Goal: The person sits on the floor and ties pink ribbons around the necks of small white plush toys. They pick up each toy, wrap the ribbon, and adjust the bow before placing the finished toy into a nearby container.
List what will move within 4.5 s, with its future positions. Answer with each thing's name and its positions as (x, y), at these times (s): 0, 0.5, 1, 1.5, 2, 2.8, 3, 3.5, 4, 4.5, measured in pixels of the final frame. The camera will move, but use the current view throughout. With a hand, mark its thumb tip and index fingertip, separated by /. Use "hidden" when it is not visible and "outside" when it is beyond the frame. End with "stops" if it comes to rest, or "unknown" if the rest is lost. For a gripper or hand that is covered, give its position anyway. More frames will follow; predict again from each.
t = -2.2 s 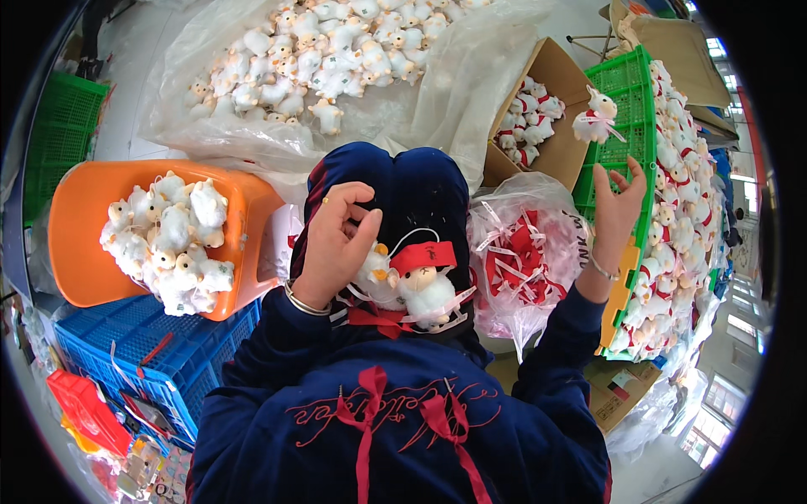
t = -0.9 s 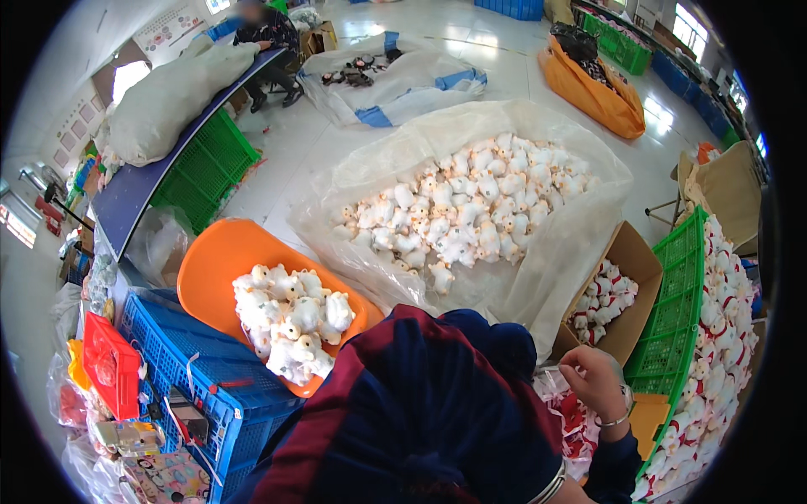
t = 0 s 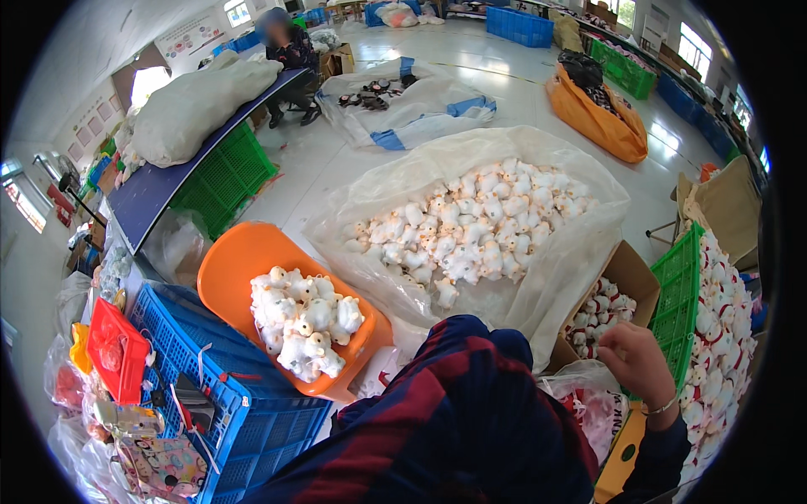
red cape with pink ribbon ties: (505, 392) (505, 392) (505, 392) hidden hidden (479, 393) (482, 393) (507, 382) (517, 351) (509, 361)
left hand: (547, 490)/(545, 477) outside (439, 382)/(446, 375) (440, 308)/(444, 298) (454, 313)/(466, 302) (461, 389)/(465, 388) (471, 388)/(474, 386) (474, 393)/(475, 389) (486, 366)/(490, 365) (469, 298)/(477, 293)
right hand: (602, 352)/(607, 347) (536, 385)/(538, 378) outside/(347, 487) (343, 428)/(328, 402) (346, 422)/(336, 395) (479, 419)/(492, 391) (487, 408)/(496, 393) (519, 394)/(517, 390) (530, 348)/(514, 352) (525, 364)/(519, 376)

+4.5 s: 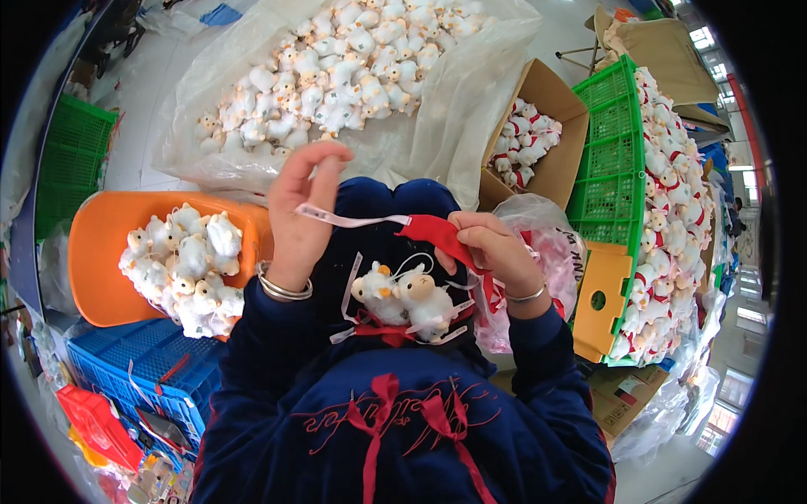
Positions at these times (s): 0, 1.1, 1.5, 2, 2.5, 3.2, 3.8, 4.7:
white plush lamb: (426, 304) (422, 302) (460, 299) (483, 313) (452, 235) (422, 290) (415, 290) (422, 233)
white plush lamb with green mark: (380, 294) (380, 294) (405, 284) (402, 277) (406, 299) stops
red cape with pink ribbon ties: (435, 233) (450, 238) (474, 235) (460, 246) (501, 204) (442, 214) (438, 244) (457, 235)
left hand: (349, 169)/(359, 158) outside (390, 298)/(402, 282) (399, 278)/(401, 243) (396, 286)/(394, 241) (416, 317)/(427, 275) (400, 311)/(424, 265) (401, 250)/(402, 236)
right hand: (459, 237)/(455, 255) (417, 301)/(433, 282) (463, 309)/(459, 248) (498, 311)/(468, 254) (456, 264)/(488, 221) (447, 222)/(443, 218) (426, 257)/(424, 242) (431, 253)/(433, 225)

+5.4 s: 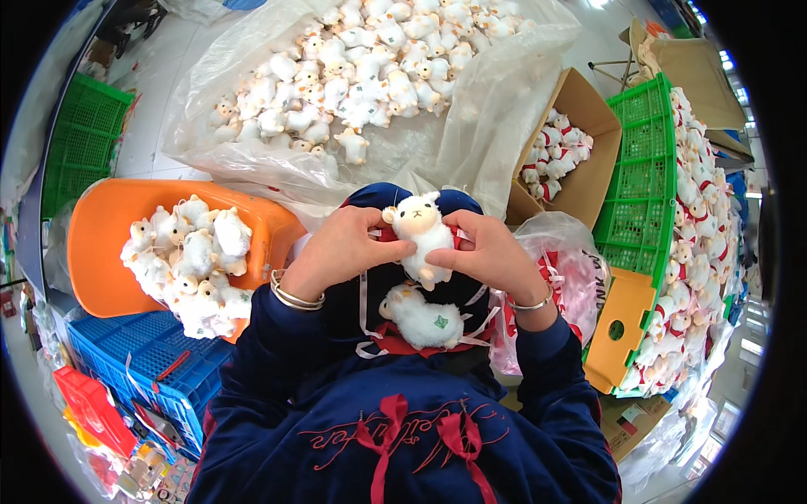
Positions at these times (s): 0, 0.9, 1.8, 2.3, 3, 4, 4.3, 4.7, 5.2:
white plush lamb: (425, 237) (430, 237) (427, 238) (439, 241) stops
red cape with pink ribbon ties: (454, 237) (448, 228) (445, 224) (454, 224) (456, 220) (468, 220) (462, 217) (459, 210) (445, 210)
left hand: (409, 247)/(396, 234) (418, 240)/(411, 234) (414, 231)/(413, 225) (439, 218)/(441, 214) (444, 202)/(437, 201) (445, 213)/(452, 204) stops
right hand: (430, 251)/(436, 235) (448, 229)/(452, 225) (442, 231)/(445, 227) (455, 230)/(456, 225) (457, 234)/(460, 226) (477, 208)/(473, 200) (451, 199)/(449, 191) (481, 147)/(480, 150) (462, 198)/(454, 198)

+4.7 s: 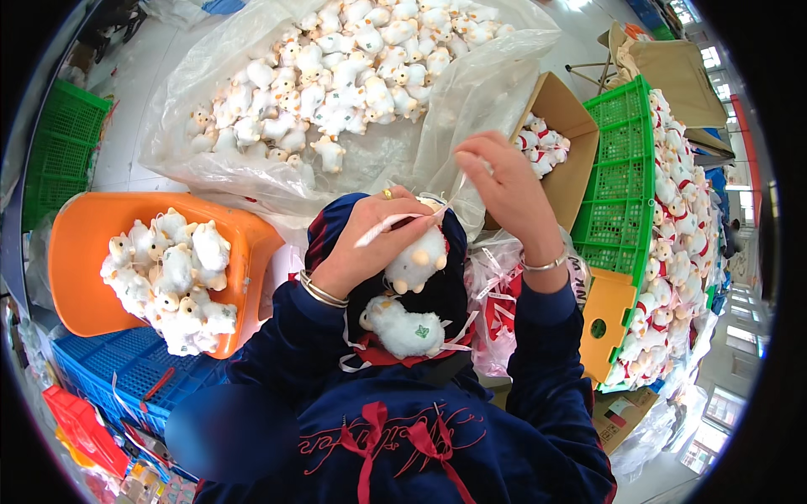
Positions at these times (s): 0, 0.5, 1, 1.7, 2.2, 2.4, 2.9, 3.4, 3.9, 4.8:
white plush lamb: (417, 255) (420, 255) (419, 254) (417, 266) (420, 261) (421, 261) (416, 268) (421, 256) (424, 253) (403, 246)
red cape with pink ribbon ties: (439, 220) (425, 220) (415, 224) (411, 240) (426, 236) (423, 237) (411, 241) (438, 237) (444, 242) (404, 251)
left hand: (431, 225)/(434, 216) (431, 224)/(434, 216) (428, 223)/(431, 217) (424, 240)/(428, 224) (419, 240)/(421, 228) (419, 237)/(422, 227) (421, 242)/(423, 228) (420, 245)/(423, 232) (411, 252)/(414, 242) (403, 283)/(414, 272)
right hand: (461, 157)/(460, 160) (442, 208)/(434, 208) (443, 242)/(438, 240) (428, 233)/(428, 224) (438, 235)/(434, 231) (429, 237)/(427, 232) (424, 238)/(426, 231) (450, 232)/(460, 230) (467, 224)/(473, 225) (411, 259)/(413, 247)

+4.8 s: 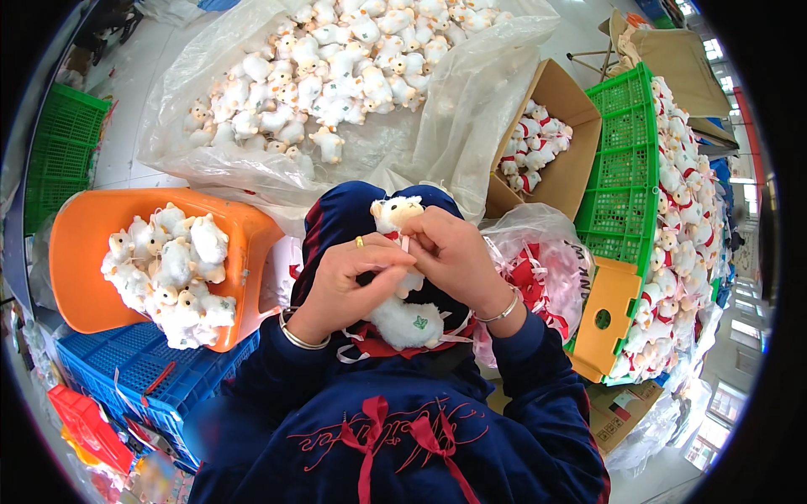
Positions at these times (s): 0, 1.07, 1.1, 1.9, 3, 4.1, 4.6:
white plush lamb: (398, 233) (409, 248) (408, 248) (413, 247) (420, 248) (420, 252) (419, 244)
red cape with pink ribbon ties: (400, 238) (417, 233) (417, 233) (426, 232) (431, 241) stops
left hand: (398, 271)/(410, 259) (410, 239)/(412, 232) (410, 238)/(412, 231) (413, 241)/(416, 228) (422, 250)/(426, 237) (425, 243)/(430, 234) (418, 248)/(421, 238)
right hand: (407, 246)/(409, 234) (423, 227)/(423, 232) (424, 226)/(424, 232) (434, 225)/(432, 227) (437, 241)/(445, 246) (448, 227)/(443, 229) (525, 202)/(505, 202)

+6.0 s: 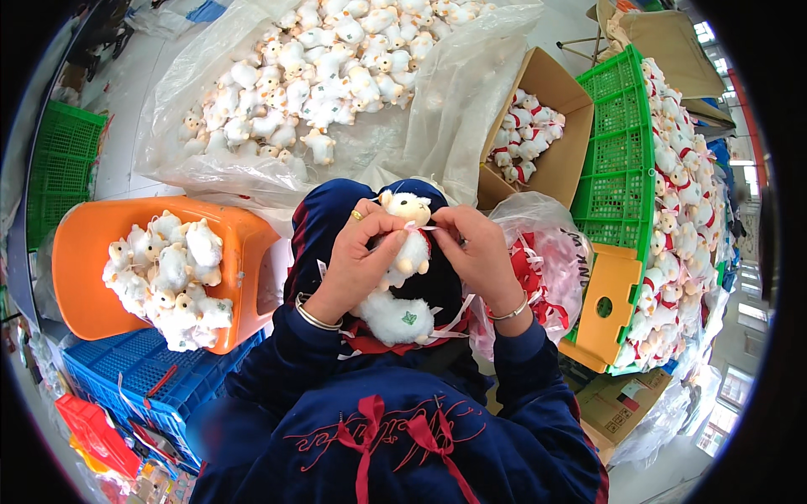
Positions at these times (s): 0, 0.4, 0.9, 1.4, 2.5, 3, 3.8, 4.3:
red cape with pink ribbon ties: (420, 231) (422, 230) (417, 227) (423, 227) (421, 234) (414, 225) (426, 248) (424, 239)
right hand: (436, 236)/(436, 220) (435, 236)/(428, 239) (423, 229)/(415, 218) (441, 231)/(446, 223) (430, 241)/(422, 243) (419, 235)/(416, 226) (425, 222)/(428, 226) (426, 234)/(424, 226)

